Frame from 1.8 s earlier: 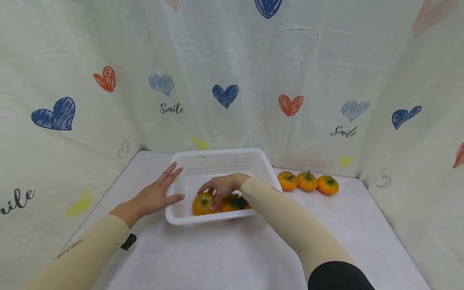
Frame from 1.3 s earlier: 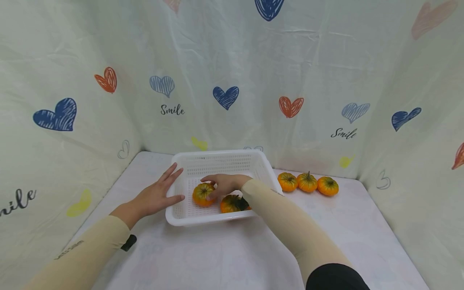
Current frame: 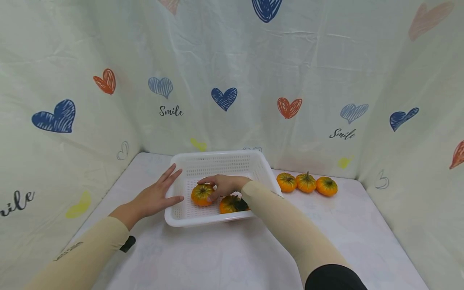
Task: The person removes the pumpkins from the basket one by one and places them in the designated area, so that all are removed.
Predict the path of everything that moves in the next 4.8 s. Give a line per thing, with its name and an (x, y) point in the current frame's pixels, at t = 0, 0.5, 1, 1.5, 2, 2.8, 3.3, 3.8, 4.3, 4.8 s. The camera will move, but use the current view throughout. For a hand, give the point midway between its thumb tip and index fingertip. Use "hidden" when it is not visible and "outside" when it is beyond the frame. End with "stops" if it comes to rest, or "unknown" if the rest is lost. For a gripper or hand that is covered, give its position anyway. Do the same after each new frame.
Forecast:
small orange pumpkin: (203, 195) (203, 195) (204, 195) (206, 192) (215, 179) (260, 161) (292, 163) (300, 189) (294, 203) (293, 203)
right hand: (198, 195) (198, 195) (199, 195) (200, 192) (210, 179) (258, 158) (291, 162) (300, 187) (293, 200) (292, 201)

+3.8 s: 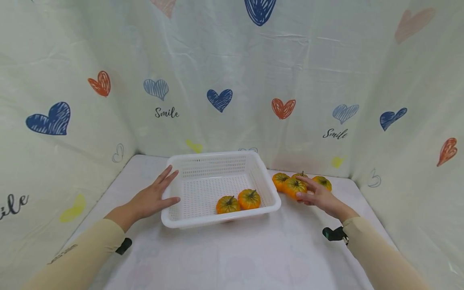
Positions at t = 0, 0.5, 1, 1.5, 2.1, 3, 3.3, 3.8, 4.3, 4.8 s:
small orange pumpkin: (294, 188) (289, 201) (288, 201) (287, 201) (287, 201) (288, 201) (287, 203) (287, 203) (287, 203) hidden
right hand: (295, 186) (289, 200) (288, 200) (288, 200) (287, 200) (289, 199) (299, 195) (279, 160) (228, 176) (222, 193)

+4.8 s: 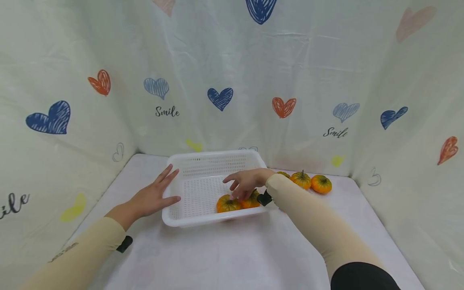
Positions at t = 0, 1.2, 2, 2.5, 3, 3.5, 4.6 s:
small orange pumpkin: (228, 205) (219, 204) (212, 193) (211, 192) (211, 188) (221, 174) (299, 175)
right hand: (223, 192) (216, 203) (208, 189) (206, 192) (207, 188) (217, 174) (299, 172)

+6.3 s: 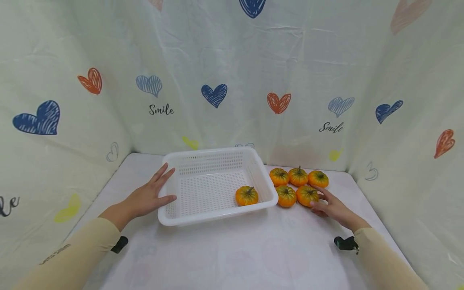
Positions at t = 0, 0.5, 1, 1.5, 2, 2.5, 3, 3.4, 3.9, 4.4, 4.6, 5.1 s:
small orange pumpkin: (246, 196) (246, 196) (246, 196) (246, 196) (230, 193) (223, 191) (222, 191) (221, 189) stops
right hand: (312, 197) (309, 169) (247, 166) (237, 184) (226, 183) (221, 187) (218, 189) (217, 187) (216, 187) (216, 185) stops

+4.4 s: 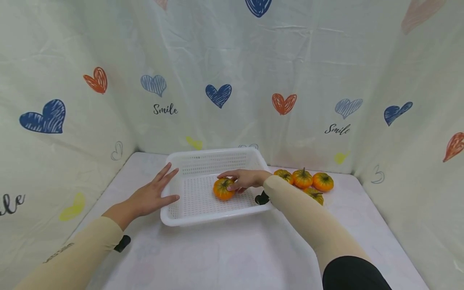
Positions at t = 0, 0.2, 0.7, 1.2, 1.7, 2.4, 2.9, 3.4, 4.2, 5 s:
small orange pumpkin: (224, 189) (224, 189) (224, 187) (226, 187) (226, 183) (228, 179) (233, 174) (245, 167) (282, 164) (328, 182)
right hand: (219, 185) (219, 185) (220, 183) (221, 183) (221, 179) (224, 174) (229, 169) (242, 163) (282, 159) (333, 177)

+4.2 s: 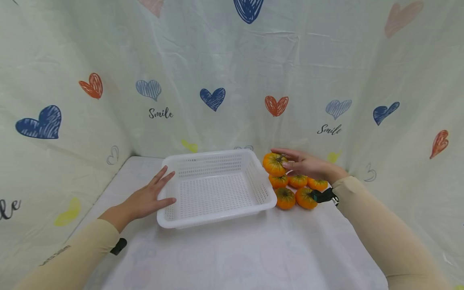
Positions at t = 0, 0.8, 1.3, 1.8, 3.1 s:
small orange pumpkin: (276, 164) (321, 181) (334, 197) (329, 200) (328, 199)
right hand: (276, 160) (325, 176) (336, 191) (333, 195) (330, 196)

